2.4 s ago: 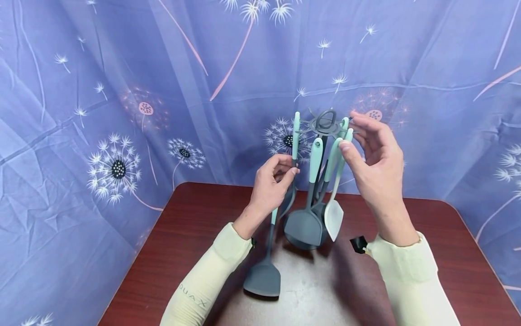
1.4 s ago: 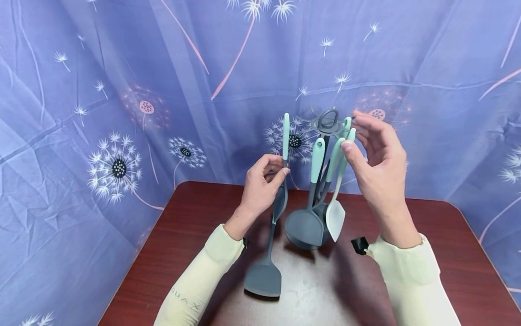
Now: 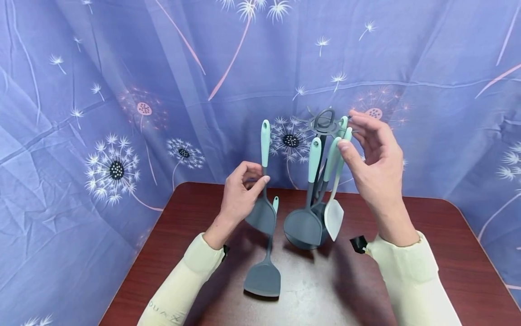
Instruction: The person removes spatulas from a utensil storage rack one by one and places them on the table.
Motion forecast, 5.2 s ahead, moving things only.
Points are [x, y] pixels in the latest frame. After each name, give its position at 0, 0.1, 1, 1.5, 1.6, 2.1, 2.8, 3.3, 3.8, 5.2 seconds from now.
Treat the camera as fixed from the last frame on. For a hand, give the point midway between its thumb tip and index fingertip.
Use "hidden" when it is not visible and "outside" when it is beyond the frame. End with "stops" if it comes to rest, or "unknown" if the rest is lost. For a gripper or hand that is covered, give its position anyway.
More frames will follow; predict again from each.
gray spatula with mint handle: [265, 183] [264, 185] [250, 191] [247, 195] [246, 195] [241, 201] [236, 210] [238, 219] [238, 229] [241, 234]
left hand: [269, 174] [267, 175] [254, 182] [251, 185] [249, 185] [245, 189] [241, 197] [244, 205] [245, 215] [248, 221]

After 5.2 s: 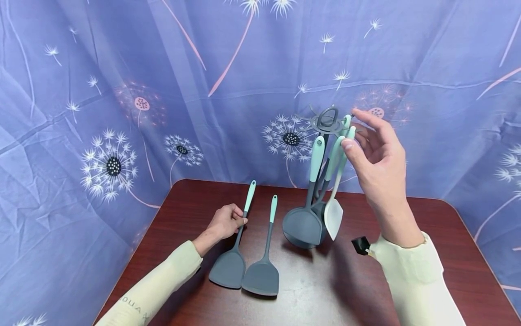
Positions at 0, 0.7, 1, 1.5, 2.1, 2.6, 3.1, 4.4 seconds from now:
left hand: [247, 219] [247, 221] [248, 223] [247, 224] [247, 224] [247, 224] [250, 218] [277, 211]

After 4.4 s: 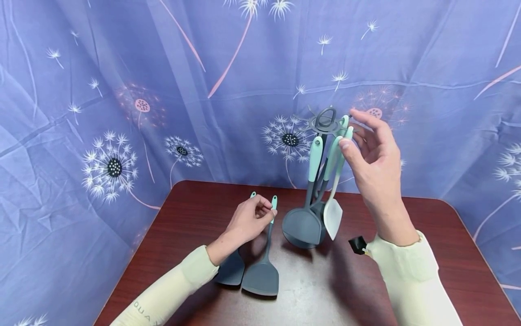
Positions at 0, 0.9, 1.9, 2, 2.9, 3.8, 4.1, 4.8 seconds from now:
left hand: [276, 211] [285, 202] [296, 194] [297, 194] [304, 192] [315, 192] stops

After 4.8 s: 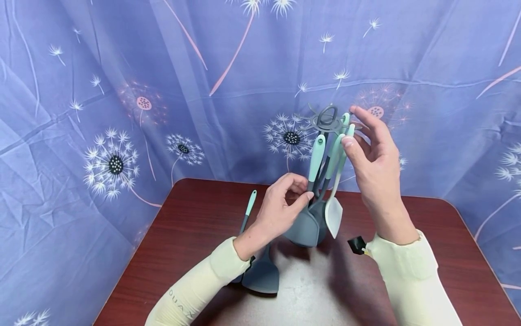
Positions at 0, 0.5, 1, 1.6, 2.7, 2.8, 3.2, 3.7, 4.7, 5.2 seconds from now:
gray spatula with mint handle: [309, 191] [309, 191] [309, 191] [307, 195] [289, 186] [288, 186] [283, 186] [273, 184] [246, 179] [235, 178]
left hand: [314, 190] [314, 191] [313, 192] [311, 195] [293, 186] [292, 186] [288, 186] [277, 183] [251, 177] [239, 177]

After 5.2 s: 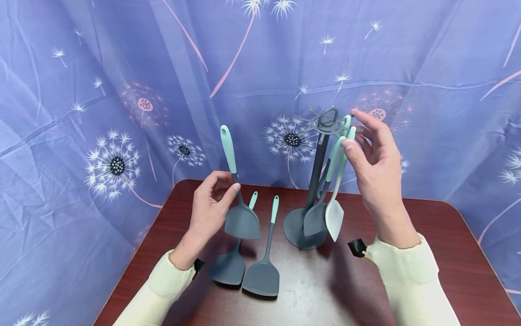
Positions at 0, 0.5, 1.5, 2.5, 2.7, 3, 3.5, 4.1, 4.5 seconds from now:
gray spatula with mint handle: [236, 184] [224, 187] [212, 188] [206, 197] [205, 201] [206, 206] [207, 212] [210, 217] [211, 220]
left hand: [240, 183] [228, 185] [216, 184] [210, 189] [210, 192] [211, 196] [214, 201] [217, 206] [217, 207]

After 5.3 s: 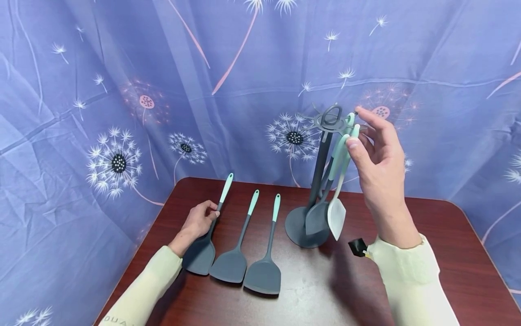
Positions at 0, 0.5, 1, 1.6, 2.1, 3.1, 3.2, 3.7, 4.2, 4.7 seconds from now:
left hand: [220, 211] [219, 212] [220, 214] [220, 215] [220, 216] [218, 214] [219, 212] [232, 206] [239, 194] [241, 185]

